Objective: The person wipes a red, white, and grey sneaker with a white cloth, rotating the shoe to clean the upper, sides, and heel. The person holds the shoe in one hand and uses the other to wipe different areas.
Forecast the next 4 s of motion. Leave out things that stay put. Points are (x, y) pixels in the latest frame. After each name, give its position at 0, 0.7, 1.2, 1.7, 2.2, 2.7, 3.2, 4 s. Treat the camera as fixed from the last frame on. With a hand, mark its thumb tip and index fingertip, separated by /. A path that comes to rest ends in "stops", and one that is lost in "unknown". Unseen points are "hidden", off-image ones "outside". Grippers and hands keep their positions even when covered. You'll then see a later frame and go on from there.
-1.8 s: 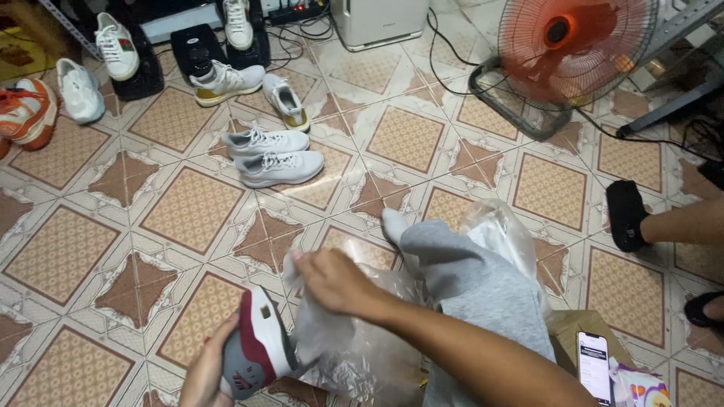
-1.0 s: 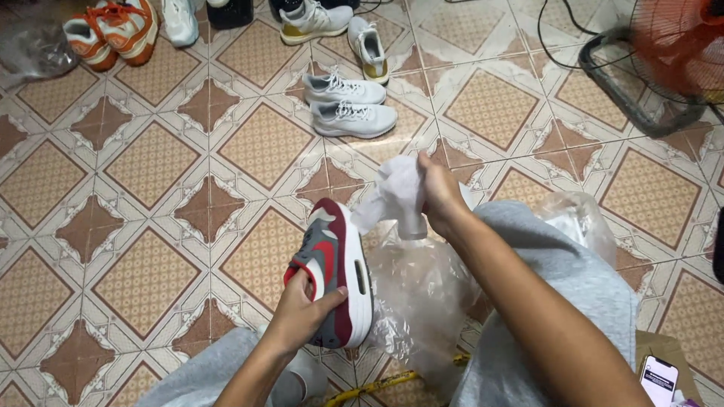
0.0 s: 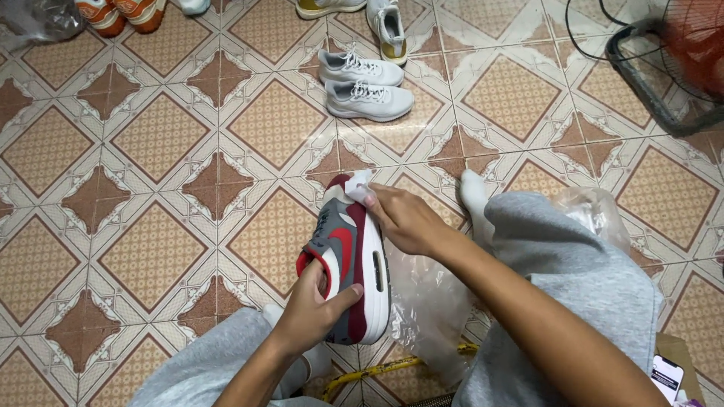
red, white and grey sneaker: (351, 260) (329, 268) (340, 256) (344, 260) (330, 262) (341, 264) (345, 260) (288, 228)
white cloth: (360, 187) (332, 190) (357, 186) (358, 194) (329, 193) (346, 194) (353, 193) (332, 235)
left hand: (361, 285)/(354, 246) (332, 282)/(322, 261) (342, 270)/(334, 239) (345, 271)/(341, 247) (339, 272)/(327, 243) (348, 271)/(339, 238) (353, 267)/(345, 237) (313, 240)/(291, 222)
right hand: (366, 198)/(355, 194) (325, 211)/(334, 227) (346, 207)/(353, 221) (353, 213)/(349, 217) (340, 244)/(330, 224) (341, 224)/(339, 215) (352, 222)/(350, 204) (346, 279)/(333, 268)

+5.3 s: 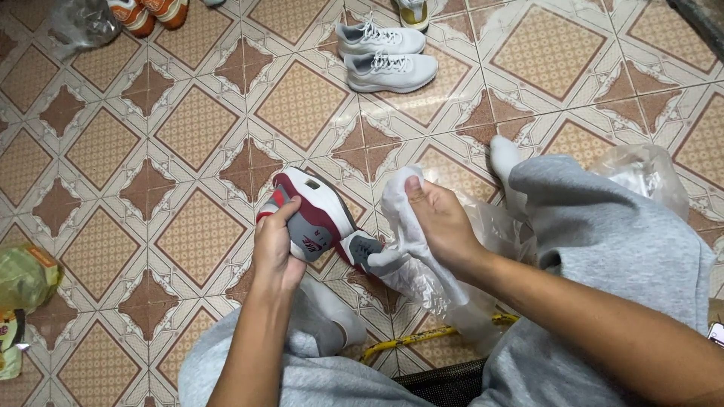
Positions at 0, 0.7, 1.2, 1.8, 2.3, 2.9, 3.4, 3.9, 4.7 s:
red, white and grey sneaker: (308, 213) (318, 218) (333, 217) (328, 212) (335, 214) (347, 217) (347, 218) (356, 225) (359, 232)
white cloth: (405, 220) (396, 225) (394, 209) (374, 201) (382, 212) (388, 215) (388, 213) (401, 221) (404, 227)
left hand: (302, 195)/(301, 200) (306, 200)/(307, 200) (304, 196)/(317, 192) (325, 259)/(300, 261) (351, 262)/(346, 202) (348, 260)/(351, 195) (355, 263)/(349, 200) (382, 282)/(360, 209) (374, 270)/(361, 209)
right hand: (411, 176)/(389, 204) (405, 195)/(390, 187) (380, 217)/(397, 190) (372, 226)/(377, 228) (416, 233)/(370, 208) (409, 240)/(386, 204) (409, 240)/(387, 190) (417, 245)/(389, 195) (409, 224)/(401, 208)

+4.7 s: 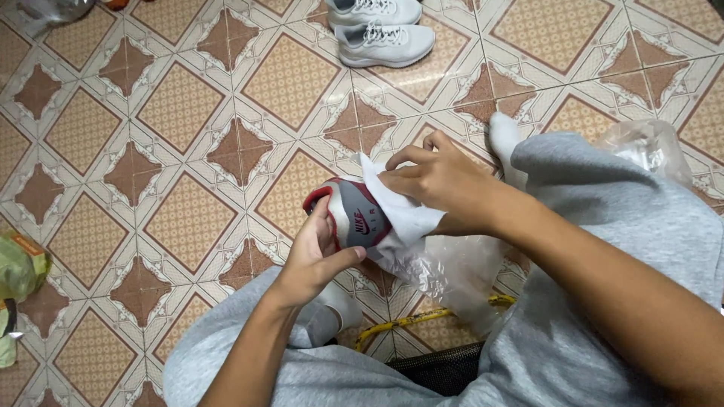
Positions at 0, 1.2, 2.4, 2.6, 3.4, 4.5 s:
red, white and grey sneaker: (353, 215) (347, 217) (309, 204) (300, 194) (285, 196) (308, 191)
white cloth: (400, 209) (398, 208) (362, 235) (361, 237) (370, 255) (373, 215)
left hand: (369, 255)/(355, 190) (354, 254)/(350, 195) (288, 196)/(293, 173) (271, 192)/(276, 169) (230, 188)/(238, 173) (271, 204)/(279, 182)
right hand: (406, 206)/(398, 189) (394, 220)/(393, 214) (385, 242)/(350, 217) (376, 246)/(350, 230) (389, 281)/(366, 252) (349, 201)/(357, 206)

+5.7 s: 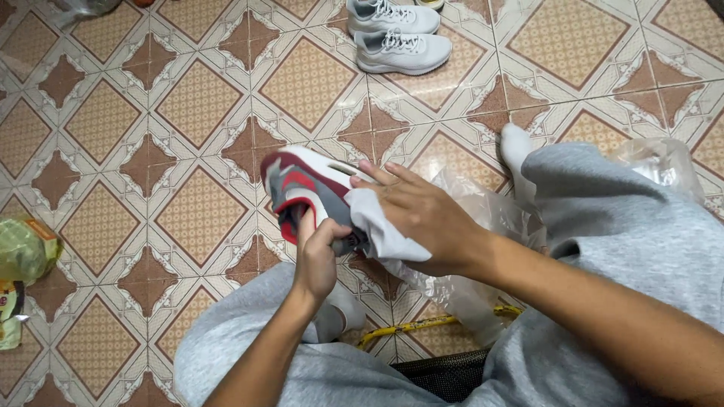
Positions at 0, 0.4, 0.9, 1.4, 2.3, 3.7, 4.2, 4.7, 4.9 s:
red, white and grey sneaker: (315, 194) (338, 199) (356, 206) (356, 213) (359, 218) (360, 226) (355, 218) stops
white cloth: (381, 227) (465, 132) (460, 116) (462, 125) (411, 153) (375, 164) (375, 179) (372, 190) (363, 179)
left hand: (342, 232)/(341, 217) (351, 229)/(351, 226) (355, 225)/(358, 225) (355, 226)/(359, 226) (358, 229)/(363, 229) (354, 245)/(350, 246) (356, 234)/(349, 238) (359, 226)/(360, 227) (361, 226)/(359, 214)
right hand: (368, 240)/(355, 204) (456, 114)/(437, 112) (495, 109)/(454, 55) (441, 131)/(442, 125) (427, 115)/(412, 113) (390, 188)/(396, 196) (395, 199)/(397, 215) (392, 207)/(387, 222) (381, 194)/(378, 205)

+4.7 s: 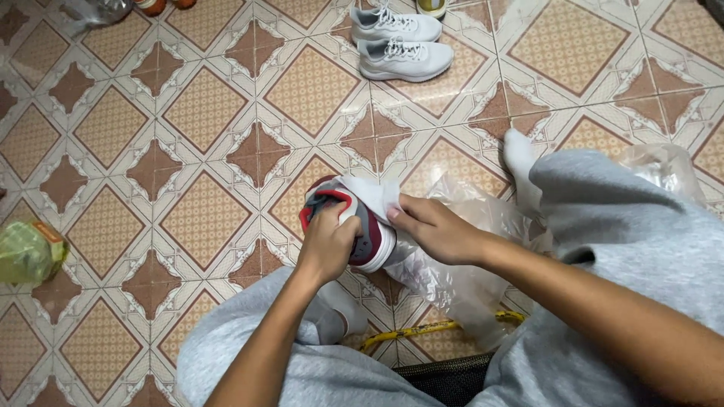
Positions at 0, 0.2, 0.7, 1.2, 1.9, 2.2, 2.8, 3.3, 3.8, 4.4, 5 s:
red, white and grey sneaker: (353, 224) (352, 221) (339, 215) (343, 218) (347, 236) (336, 240) (318, 212) (310, 199) (309, 199) (329, 199) (340, 204)
white cloth: (372, 193) (363, 183) (358, 185) (368, 194) (359, 197) (349, 209) (344, 214) (353, 226) (367, 242) (369, 244) (402, 160)
left hand: (359, 229)/(361, 231) (361, 229)/(359, 218) (353, 200)/(347, 203) (349, 198)/(353, 206) (335, 194)/(343, 198) (315, 191)/(325, 190) (287, 185)/(301, 184) (272, 182)/(287, 180) (266, 178)/(282, 175) (293, 183)/(308, 181) (320, 180)/(332, 185)
right hand: (391, 211)/(387, 225) (381, 198)/(378, 208) (379, 208)/(372, 212) (382, 230)/(369, 218) (370, 234)/(364, 208) (366, 269)/(355, 251) (369, 264)/(359, 252) (367, 273)/(367, 261) (391, 285)/(380, 272) (369, 226)/(366, 241) (437, 142)/(427, 155)

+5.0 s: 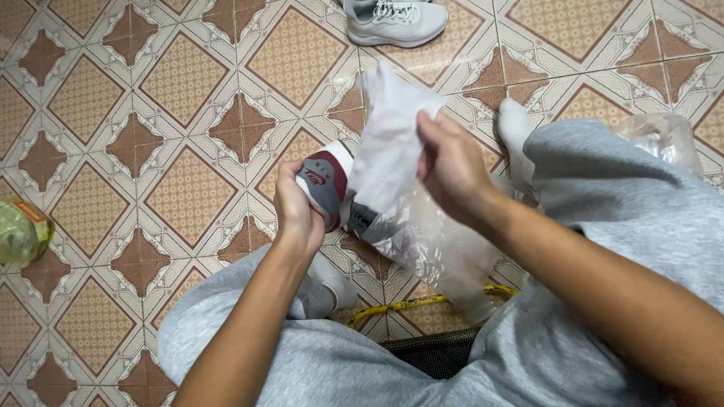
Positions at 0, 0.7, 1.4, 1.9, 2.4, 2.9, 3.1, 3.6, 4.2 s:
red, white and grey sneaker: (327, 183) (331, 193) (330, 190) (308, 167) (348, 183) (337, 186) (336, 183) (343, 170) (358, 212)
white cloth: (390, 136) (347, 159) (373, 207) (393, 212) (387, 149) (380, 167) (378, 174) (469, 94) (540, 72)
left hand: (305, 157)/(318, 163) (309, 165)/(323, 169) (296, 163)/(313, 165) (281, 162)/(287, 174) (333, 182)/(335, 192) (338, 166)/(338, 178) (322, 157)/(331, 167) (307, 163)/(292, 185) (281, 245)/(278, 252)
right hand: (428, 115)/(418, 130) (373, 198)/(364, 197) (363, 243)/(365, 244) (394, 184)/(389, 189) (389, 171)/(385, 186) (381, 205)/(373, 214) (383, 214)/(367, 220) (497, 60)/(486, 77) (554, 40)/(570, 76)

